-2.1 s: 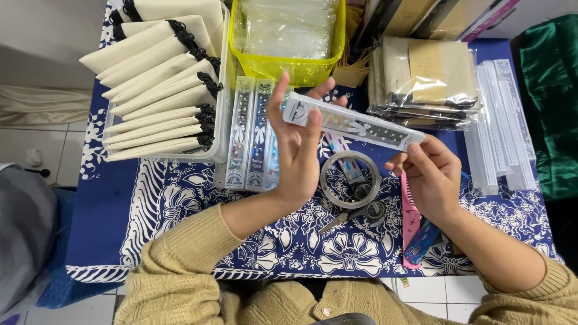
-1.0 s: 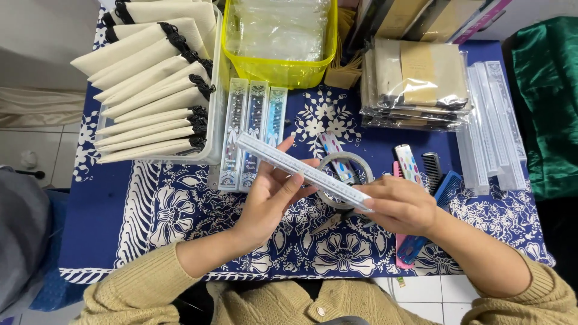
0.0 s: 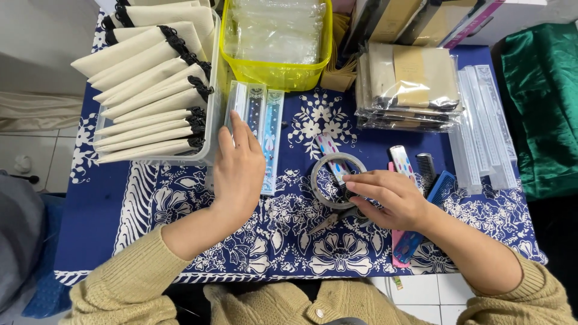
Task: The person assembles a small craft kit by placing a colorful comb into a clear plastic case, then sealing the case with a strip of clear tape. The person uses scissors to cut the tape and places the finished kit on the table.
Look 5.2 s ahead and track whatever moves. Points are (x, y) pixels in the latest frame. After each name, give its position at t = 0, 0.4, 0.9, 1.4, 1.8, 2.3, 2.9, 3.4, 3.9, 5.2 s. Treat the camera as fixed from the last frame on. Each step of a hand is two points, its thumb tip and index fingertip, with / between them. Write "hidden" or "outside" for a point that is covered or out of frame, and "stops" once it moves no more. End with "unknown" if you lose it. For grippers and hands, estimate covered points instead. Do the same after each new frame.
clear plastic case with dark comb: (233, 134) (231, 127) (235, 127) (315, 181) (317, 166) (250, 120) (233, 129) (235, 129) (271, 136) (269, 140)
left hand: (236, 142)/(241, 127) (232, 133)/(233, 109) (234, 142)/(234, 116) (325, 212)/(343, 191) (330, 199)/(321, 170) (245, 153)/(257, 117) (243, 141)/(240, 118) (243, 153)/(249, 128) (270, 159)/(282, 141) (341, 216)/(353, 193)
right hand: (351, 197)/(345, 186) (350, 196)/(342, 186) (350, 196)/(342, 186) (349, 207)/(343, 199) (348, 220)/(341, 201) (346, 211)/(337, 198) (346, 209)/(336, 196) (344, 208)/(334, 196) (343, 208)/(332, 195) (508, 110)/(512, 119)

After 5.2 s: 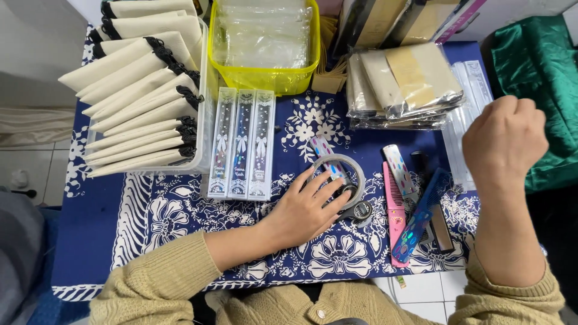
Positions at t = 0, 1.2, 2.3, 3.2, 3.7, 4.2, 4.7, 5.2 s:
clear plastic case with white bow print: (481, 101) (486, 123) (331, 181) (285, 141) (294, 137) (289, 145) (279, 161) (289, 183)
silver comb with colorful spotted handle: (336, 175) (336, 175) (336, 175) (336, 175) (336, 175) (336, 175) (343, 171) (350, 168)
left hand: (338, 219)/(349, 195) (339, 219)/(349, 195) (343, 205)/(343, 169) (331, 163)/(321, 136) (323, 159)/(322, 132) (319, 161)/(307, 130) (312, 165)/(311, 141) (326, 170)/(327, 152)
right hand: (497, 106)/(501, 114) (494, 112)/(498, 124) (353, 184)/(350, 168) (357, 175)/(354, 155) (356, 174)/(356, 163) (345, 183)/(358, 168) (356, 171)/(352, 169) (353, 170)/(351, 170)

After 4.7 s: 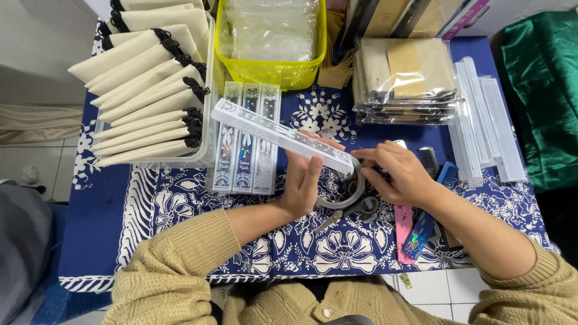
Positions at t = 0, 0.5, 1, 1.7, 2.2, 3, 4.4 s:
clear plastic case with white bow print: (283, 136) (289, 145) (287, 149) (290, 129) (284, 123) (282, 122) (285, 126)
silver comb with colorful spotted handle: (351, 169) (356, 163) (362, 157) (369, 162) (380, 170) (379, 173) (390, 185)
left hand: (317, 156)/(316, 133) (331, 160)/(332, 142) (347, 167)/(342, 139) (316, 162)/(300, 117) (319, 149)/(299, 116) (321, 146)/(293, 110) (319, 148)/(293, 119)
right hand: (362, 165)/(357, 162) (358, 164)/(357, 163) (343, 184)/(359, 158) (363, 171)/(366, 155) (372, 174)/(372, 158) (375, 162)/(357, 145) (374, 176)/(360, 164)

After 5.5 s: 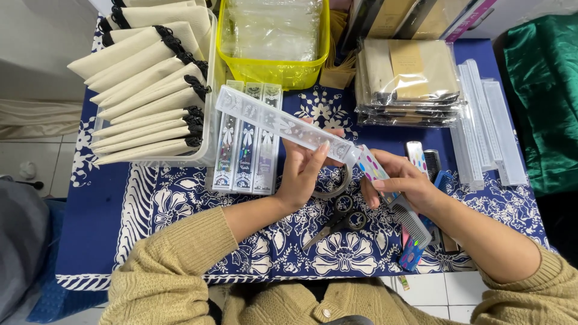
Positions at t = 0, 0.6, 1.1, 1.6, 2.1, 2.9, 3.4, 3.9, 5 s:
clear plastic case with white bow print: (285, 125) (292, 114) (290, 113) (285, 120) (287, 118) (292, 116) stops
silver comb with colorful spotted handle: (392, 195) (388, 193) (387, 193) (384, 196) (383, 199) (383, 200) (381, 199) (382, 199) (379, 203)
left hand: (324, 147)/(309, 116) (335, 153)/(308, 115) (333, 148)/(303, 115) (332, 149)/(301, 115) (327, 149)/(306, 119) (328, 146)/(308, 116) (331, 148)/(308, 116) (327, 150)/(304, 118) (325, 145)/(302, 112)
right hand: (376, 186)/(354, 169) (371, 192)/(355, 176) (369, 190)/(353, 169) (365, 192)/(349, 158) (362, 192)/(347, 165) (366, 192)/(353, 160) (363, 191)/(350, 161) (362, 190)/(350, 165) (360, 198)/(345, 164)

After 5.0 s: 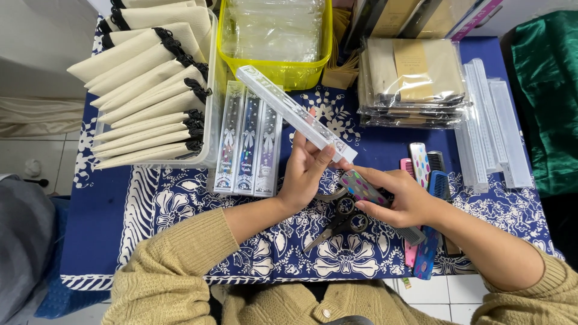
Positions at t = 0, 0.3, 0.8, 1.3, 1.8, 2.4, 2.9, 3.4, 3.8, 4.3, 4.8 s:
clear plastic case with white bow print: (295, 114) (296, 114) (297, 114) (297, 114) (298, 114) (297, 114) (296, 114) (294, 113) (296, 113) (308, 117) (319, 123)
silver comb with colorful spotted handle: (382, 207) (383, 208) (384, 207) (381, 201) (382, 205) (381, 206) (386, 200) (385, 197) (380, 200) (380, 193) (386, 204)
left hand: (327, 148)/(304, 113) (333, 149)/(313, 111) (334, 149)/(315, 111) (337, 150)/(311, 112) (335, 151)/(319, 113) (336, 152)/(320, 114) (337, 152)/(319, 115) (335, 151)/(319, 114) (338, 152)/(322, 113) (344, 161)/(331, 122) (349, 175)/(349, 134)
right hand: (363, 201)/(347, 167) (358, 202)/(344, 168) (357, 197)/(345, 175) (359, 193)/(349, 173) (359, 197)/(349, 176) (360, 197)/(347, 179) (362, 190)/(350, 173) (364, 186)/(350, 170) (363, 189)/(347, 170) (362, 190)/(355, 185) (370, 203)/(368, 195)

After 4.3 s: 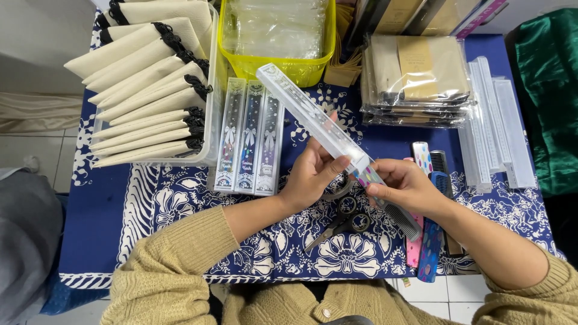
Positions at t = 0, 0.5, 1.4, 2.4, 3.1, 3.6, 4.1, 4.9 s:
clear plastic case with white bow print: (311, 116) (322, 121) (308, 103) (308, 92) (314, 92) (327, 99) (330, 108) (341, 118)
silver comb with colorful spotted handle: (383, 193) (389, 204) (366, 175) (347, 153) (336, 136) (332, 111) (331, 109) (342, 120)
left hand: (347, 160)/(334, 120) (351, 175)/(352, 132) (339, 155)/(322, 117) (338, 150)/(324, 114) (340, 155)/(330, 123) (349, 159)/(340, 126) (355, 164)/(346, 131) (360, 172)/(350, 141)
right hand: (364, 190)/(357, 184) (372, 202)/(371, 195) (369, 177)/(368, 162) (370, 173)/(368, 159) (366, 176)/(365, 166) (366, 177)/(371, 158) (367, 176)/(372, 174) (371, 184)/(371, 180)

